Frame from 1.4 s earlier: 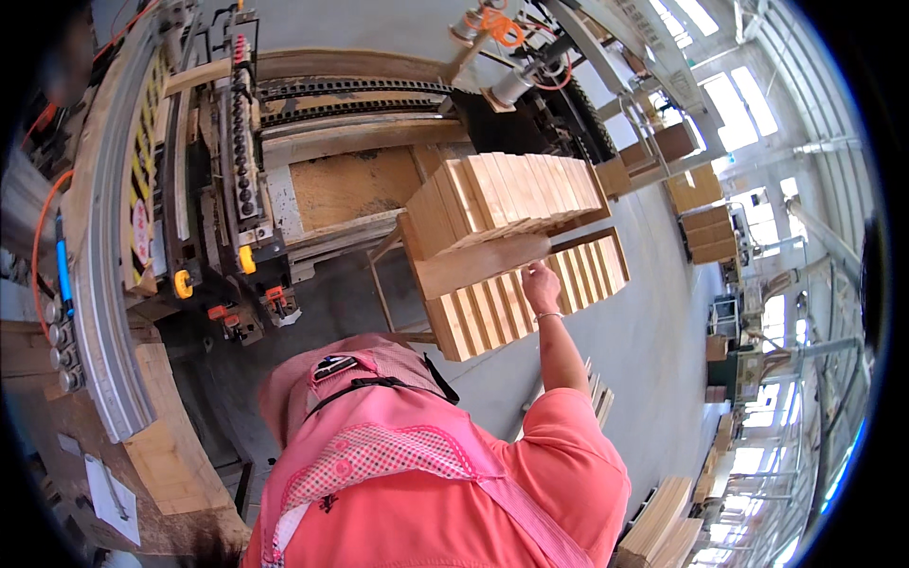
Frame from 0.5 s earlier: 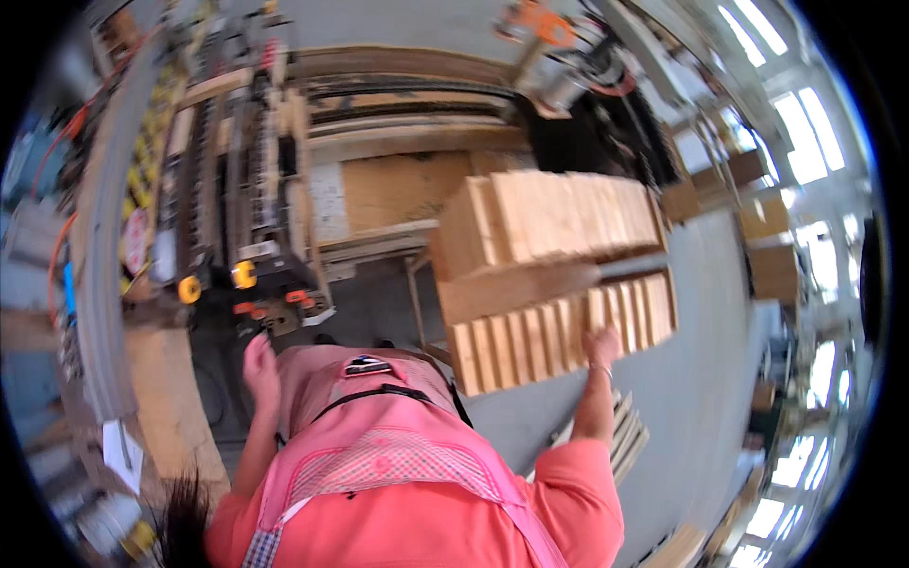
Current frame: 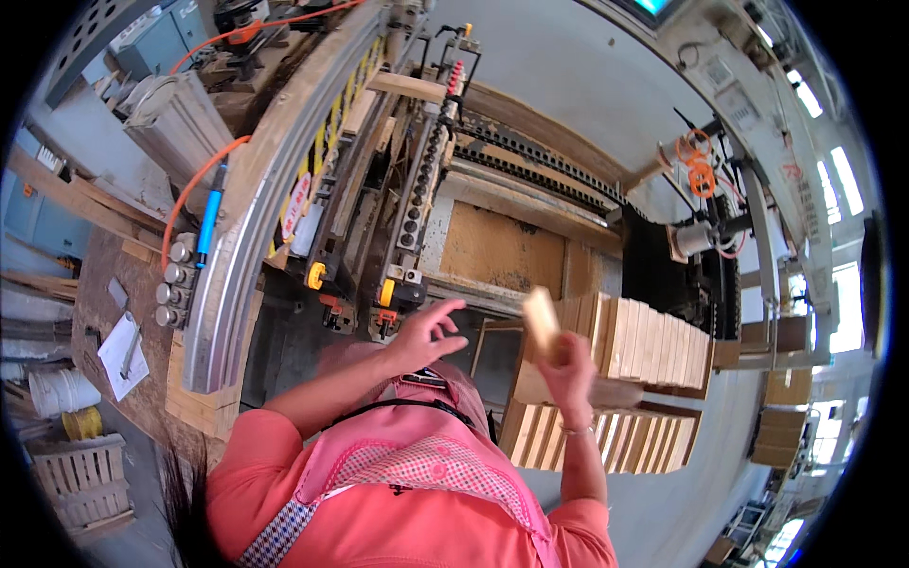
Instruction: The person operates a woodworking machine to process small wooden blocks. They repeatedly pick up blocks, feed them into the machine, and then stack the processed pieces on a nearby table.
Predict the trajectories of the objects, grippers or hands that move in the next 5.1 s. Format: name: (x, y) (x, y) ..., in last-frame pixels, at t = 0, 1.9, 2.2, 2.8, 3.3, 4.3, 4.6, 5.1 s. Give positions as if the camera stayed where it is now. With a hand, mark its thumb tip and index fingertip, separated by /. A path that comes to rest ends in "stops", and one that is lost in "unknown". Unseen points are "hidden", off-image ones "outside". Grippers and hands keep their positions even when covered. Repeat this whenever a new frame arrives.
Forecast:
small wooden block: (408, 87) (394, 97) (392, 97) (392, 97) (390, 99) (409, 92) stops
small wooden block: (541, 324) (390, 231) (390, 229) (392, 228) (393, 225) (391, 228) (384, 224) (414, 214)
left hand: (460, 342)/(461, 306) (396, 247)/(397, 237) (399, 244)/(397, 234) (399, 244)/(397, 233) (400, 242)/(399, 231) (401, 234)/(402, 228) stops
right hand: (543, 358)/(562, 341) (414, 114)/(421, 103) (410, 113)/(417, 102) (407, 114)/(415, 101) (406, 112)/(413, 102) (403, 180)/(399, 178) (416, 251)/(408, 223) (426, 248)/(430, 222)

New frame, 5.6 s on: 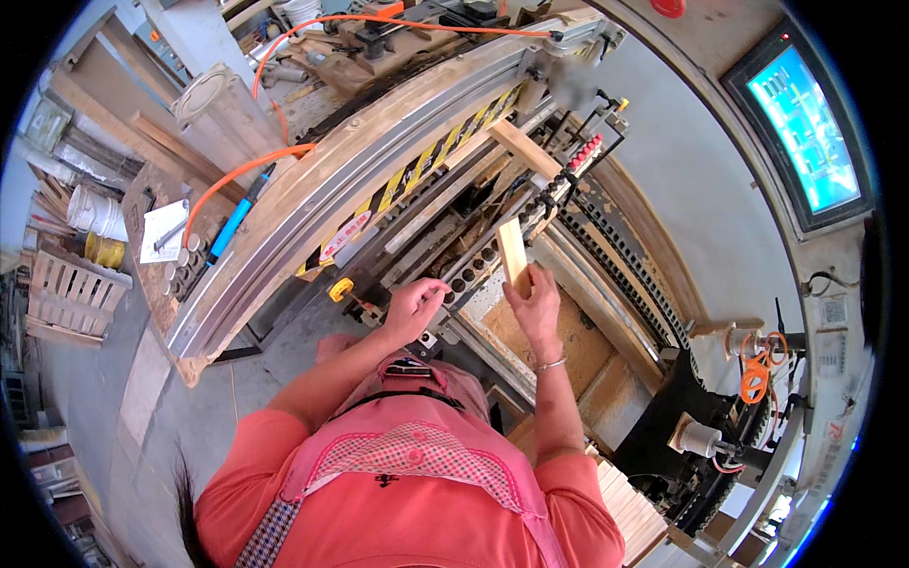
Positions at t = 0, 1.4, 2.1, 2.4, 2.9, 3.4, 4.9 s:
small wooden block: (525, 149) (510, 145) (428, 290) (418, 292) (391, 303) stops
small wooden block: (514, 257) (517, 139) (445, 288) (434, 292) (413, 302) stops
left hand: (443, 295)/(446, 291) (437, 297)/(441, 292) (448, 312)/(447, 285) (441, 314)/(441, 287) (401, 305)/(391, 272) stops
right hand: (509, 286)/(529, 268) (534, 165)/(541, 155) (461, 321)/(471, 301) (447, 328)/(451, 299) (480, 265)/(480, 261) (432, 231)/(427, 216) (430, 263)/(424, 257)

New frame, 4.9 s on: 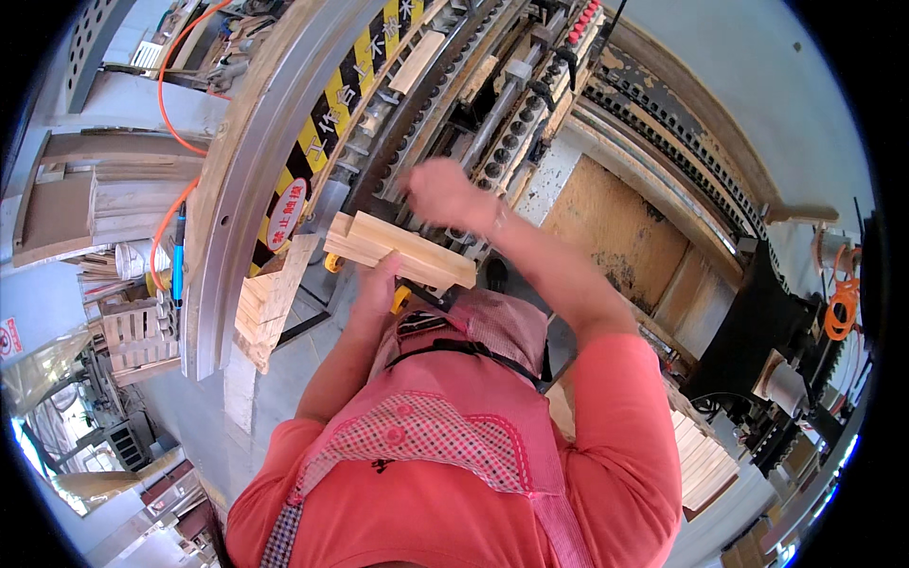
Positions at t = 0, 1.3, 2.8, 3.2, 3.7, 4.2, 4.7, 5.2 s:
small wooden block: (389, 256) (410, 250) (414, 264) (430, 248) (428, 249) (429, 253) (429, 256) (404, 285)
small wooden block: (413, 248) (488, 54) (480, 35) (479, 31) (485, 34) (484, 35) (483, 35) (495, 31)
left hand: (397, 254)/(385, 227) (422, 239)/(429, 237) (436, 261)/(434, 252) (448, 252)/(448, 239) (447, 252)/(447, 236) (448, 256)/(447, 245) (449, 259)/(447, 252) (430, 278)/(424, 254)
right hand: (421, 203)/(415, 196) (510, 85)/(523, 70) (487, 51)/(511, 39) (487, 50)/(506, 35) (506, 56)/(520, 40) (505, 57)/(517, 39) (504, 55)/(517, 42) (509, 49)/(521, 36)

